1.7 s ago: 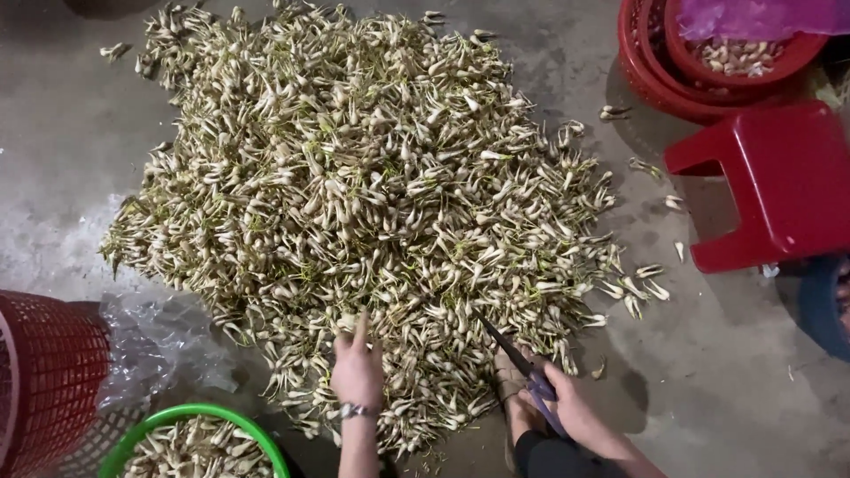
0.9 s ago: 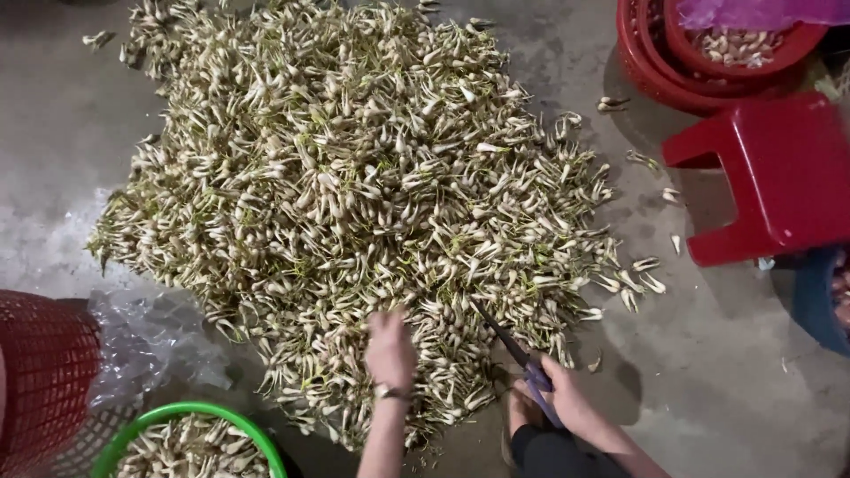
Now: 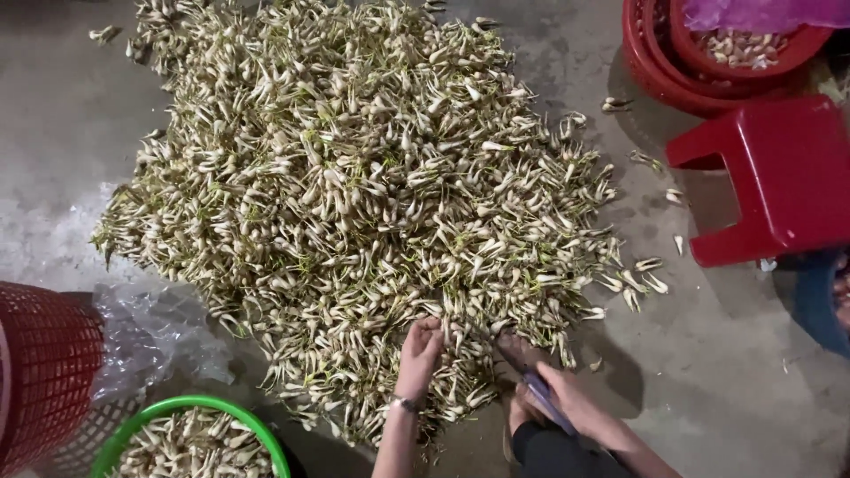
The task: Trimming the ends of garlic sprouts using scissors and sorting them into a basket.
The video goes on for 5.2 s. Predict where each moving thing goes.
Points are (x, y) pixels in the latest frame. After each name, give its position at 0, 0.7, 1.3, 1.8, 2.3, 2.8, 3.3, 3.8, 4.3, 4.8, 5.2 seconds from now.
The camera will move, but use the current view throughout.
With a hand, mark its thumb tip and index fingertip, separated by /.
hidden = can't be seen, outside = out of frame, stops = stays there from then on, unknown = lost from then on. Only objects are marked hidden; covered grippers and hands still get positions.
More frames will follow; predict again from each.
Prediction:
purple-handled scissors: (529, 378) (522, 380) (526, 376) (507, 382) (524, 370) (511, 382) (513, 379) (512, 377) (507, 379) (505, 390) (496, 385)
small bunch of garlic sprouts: (436, 327) (440, 341) (454, 327) (434, 354) (437, 309) (437, 358) (390, 334) (372, 348) (409, 341) (407, 366) (417, 367)
left hand: (441, 334)/(441, 323) (435, 326)/(439, 338) (459, 325)/(456, 324) (444, 363)/(454, 358) (448, 310)/(432, 314) (453, 366)/(449, 345) (388, 326)/(387, 335) (388, 353)/(381, 348) (418, 336)/(396, 347) (407, 361)/(410, 354) (428, 372)/(427, 353)
right hand: (522, 395)/(540, 394) (535, 374)/(531, 397) (533, 389)/(531, 395) (501, 403)/(521, 390) (533, 387)/(529, 388) (507, 404)/(524, 389) (511, 401)/(524, 393) (512, 401)/(524, 393) (512, 399)/(515, 391) (499, 404)/(514, 393) (491, 409)/(508, 395)

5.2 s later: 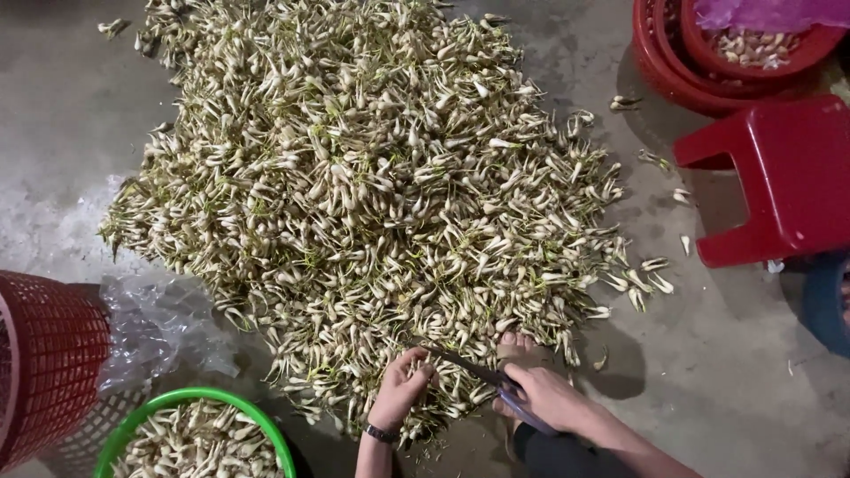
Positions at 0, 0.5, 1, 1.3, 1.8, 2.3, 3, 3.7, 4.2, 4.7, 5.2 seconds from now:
purple-handled scissors: (499, 382) (508, 375) (506, 384) (496, 386) (500, 389) (500, 372) (492, 390) (495, 379) (491, 390) (483, 388) (499, 382)
small bunch of garlic sprouts: (421, 364) (402, 308) (407, 349) (420, 358) hidden hidden hidden hidden hidden hidden hidden
small bunch of garlic sprouts: hidden hidden hidden hidden hidden hidden (397, 347) (367, 342) (390, 337) (414, 351) (400, 397)
left hand: (432, 369)/(431, 350) (412, 312)/(397, 310) (402, 350)/(404, 338) (423, 366)/(421, 345) (336, 402)/(329, 375) (341, 321)/(336, 323) (387, 354)/(389, 342) (382, 341)/(366, 337) (385, 347)/(387, 338) (407, 360)/(407, 348) (404, 411)/(405, 405)
right hand: (495, 407)/(512, 393) (507, 396)/(517, 389) (500, 403)/(521, 402) (492, 410)/(513, 399) (500, 405)/(508, 405) (500, 392)/(510, 388) (485, 405)/(498, 395) (486, 399)/(504, 394) (483, 406)/(501, 402) (478, 406)/(494, 401) (507, 396)/(504, 394)

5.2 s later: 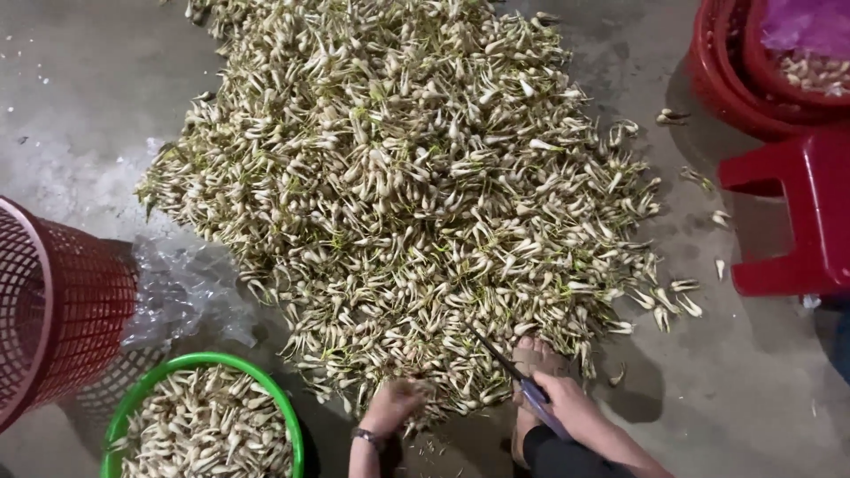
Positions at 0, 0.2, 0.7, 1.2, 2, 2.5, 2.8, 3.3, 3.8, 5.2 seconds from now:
purple-handled scissors: (523, 382) (524, 380) (526, 376) (506, 389) (514, 385) (513, 386) (507, 391) (505, 388) (501, 391) (534, 370)
small bunch of garlic sprouts: (420, 385) (404, 371) (363, 335) (419, 348) (404, 340) (420, 346) (416, 340) (426, 351) (429, 359) hidden
left hand: (423, 400)/(423, 394) (388, 357)/(379, 341) (378, 334)/(357, 342) (417, 355)/(424, 339) (417, 344)/(407, 350) (423, 352)/(416, 347) (413, 350)/(419, 343) (413, 352)/(430, 361) (418, 360)/(429, 353) (217, 410)/(183, 436)
right hand: (530, 397)/(527, 394) (527, 403)/(527, 398) (525, 402)/(533, 392) (501, 410)/(522, 403) (509, 401)/(519, 398) (512, 403)/(522, 401) (501, 406)/(520, 405) (501, 406)/(516, 396) (491, 405)/(514, 405) (532, 400)/(537, 373)

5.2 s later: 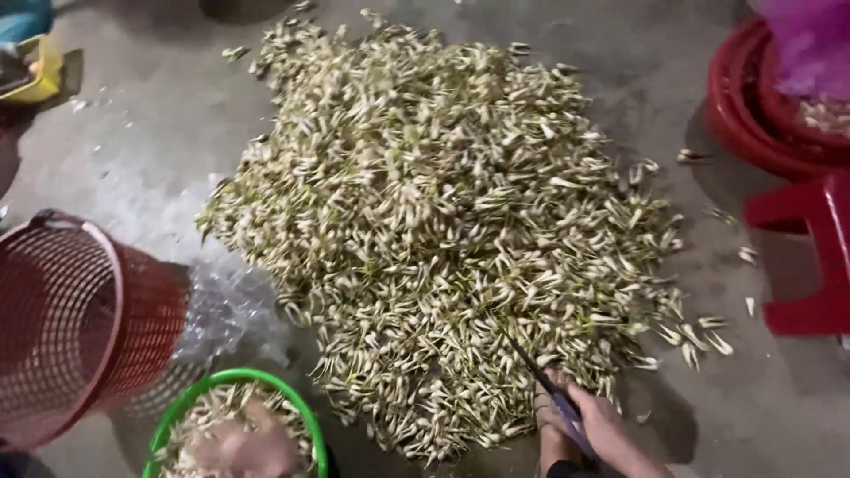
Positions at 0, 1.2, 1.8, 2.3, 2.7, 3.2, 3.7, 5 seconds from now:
purple-handled scissors: (551, 390) (534, 387) (552, 389) (550, 388) (551, 386) (546, 380) (542, 391) (560, 388)
small bunch of garlic sprouts: hidden (468, 339) (450, 314) (436, 295) (416, 217) (448, 306) (467, 346) (451, 319)
left hand: (248, 402)/(216, 425) (471, 342)/(472, 335) (426, 267)/(423, 270) (436, 299)/(438, 292) (422, 226)/(408, 208) (454, 309)/(463, 308) (472, 354)/(476, 354) (458, 321)/(452, 310)
right hand: (548, 420)/(554, 394) (527, 406)/(546, 410) (549, 408)/(549, 378) (553, 396)/(545, 393) (555, 405)/(553, 398) (543, 404)/(547, 383) (537, 413)/(553, 400) (565, 403)/(554, 386)

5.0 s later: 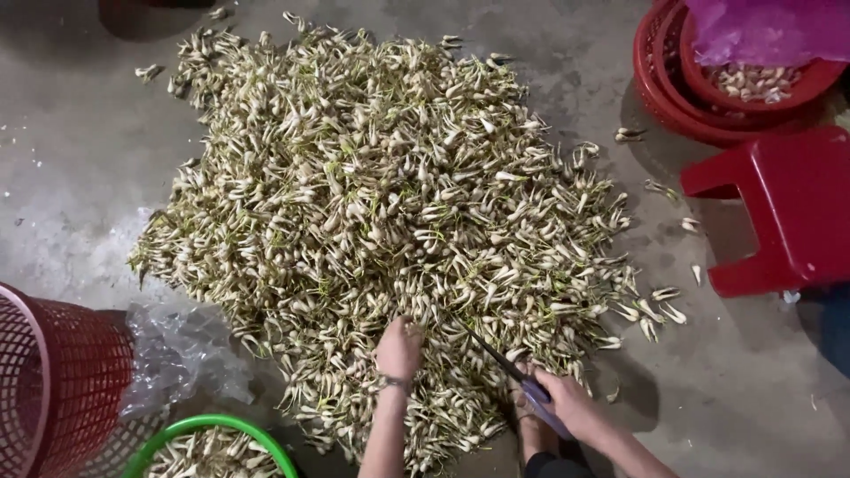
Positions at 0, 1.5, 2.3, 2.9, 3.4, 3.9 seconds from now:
purple-handled scissors: (525, 382) (518, 386) (500, 390) (498, 401) (513, 394) (518, 396)
small bunch of garlic sprouts: (412, 328) (422, 300) (439, 348) (438, 355) (403, 316) (410, 318)
left hand: (419, 329)/(413, 319) (439, 299)/(421, 302) (438, 356)/(441, 342) (434, 364)/(435, 345) (412, 318)/(408, 314) (411, 321)/(410, 316)
right hand: (530, 397)/(518, 380) (517, 401)/(517, 394) (496, 411)/(506, 407) (496, 421)/(504, 418) (520, 398)/(513, 397) (521, 414)/(520, 405)

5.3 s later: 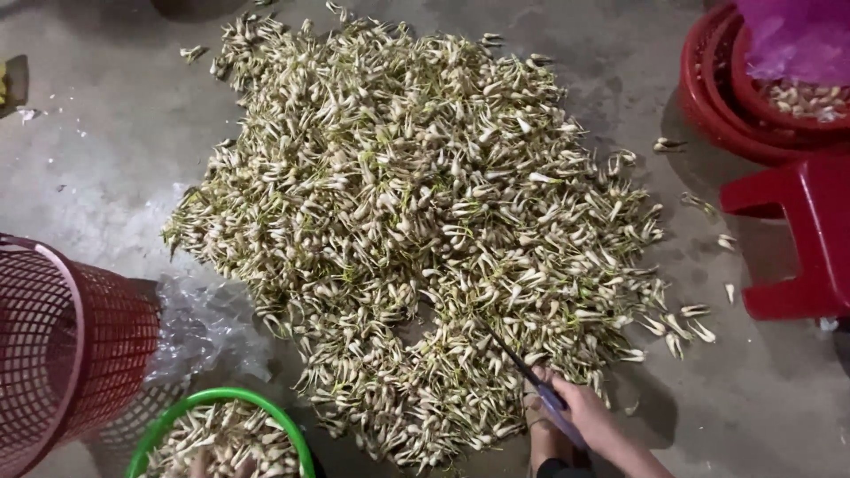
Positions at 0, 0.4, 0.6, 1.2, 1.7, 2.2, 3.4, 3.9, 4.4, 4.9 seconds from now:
purple-handled scissors: (541, 386) (534, 390) (528, 396) (526, 397) (510, 399) (513, 403) (521, 397) (512, 395) (526, 388) (529, 390)
small bunch of garlic sprouts: hidden hidden (377, 331) (330, 318) (419, 350) (433, 359) (417, 336) (443, 358) (367, 328) (380, 330)
right hand: (540, 407)/(532, 388) (534, 413)/(531, 400) (523, 415)/(530, 393) (525, 405)/(526, 400) (501, 413)/(516, 409) (507, 416)/(527, 417) (517, 413)/(528, 409) (501, 411)/(526, 406) (528, 406)/(524, 391) (527, 409)/(529, 398)

